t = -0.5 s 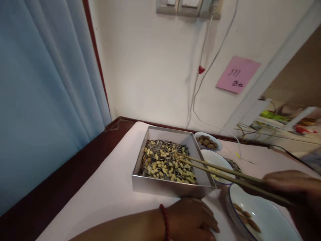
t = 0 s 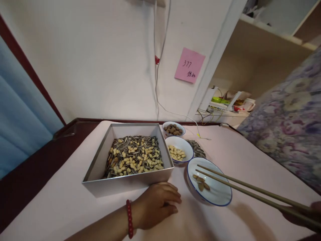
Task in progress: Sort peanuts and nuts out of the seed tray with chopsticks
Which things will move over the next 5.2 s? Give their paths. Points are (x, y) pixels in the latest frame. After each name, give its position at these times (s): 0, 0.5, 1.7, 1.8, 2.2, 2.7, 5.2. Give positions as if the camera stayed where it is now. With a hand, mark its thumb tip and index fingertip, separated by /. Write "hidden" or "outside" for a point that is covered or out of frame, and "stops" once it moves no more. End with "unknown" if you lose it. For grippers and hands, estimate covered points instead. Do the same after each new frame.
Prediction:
pair of wooden chopsticks: hidden hidden hidden hidden hidden (186, 160) (152, 155)

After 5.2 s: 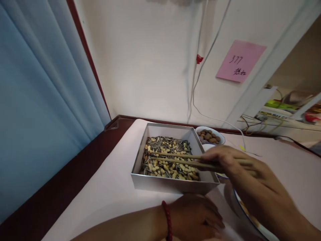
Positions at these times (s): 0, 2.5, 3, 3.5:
pair of wooden chopsticks: (203, 161) hidden (316, 173) (247, 144)

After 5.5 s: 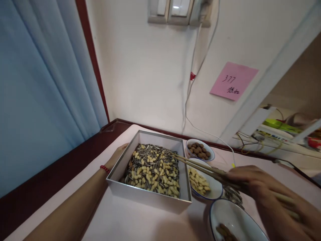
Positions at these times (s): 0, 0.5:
pair of wooden chopsticks: (228, 179) (191, 160)
right hand: (236, 182)/(221, 175) (198, 158)/(191, 157)

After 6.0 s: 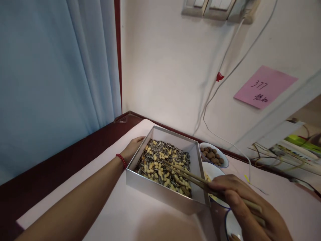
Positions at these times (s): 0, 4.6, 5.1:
pair of wooden chopsticks: (208, 187) (212, 157) (235, 172)
right hand: (222, 190)/(206, 184) (225, 155)/(212, 156) unknown

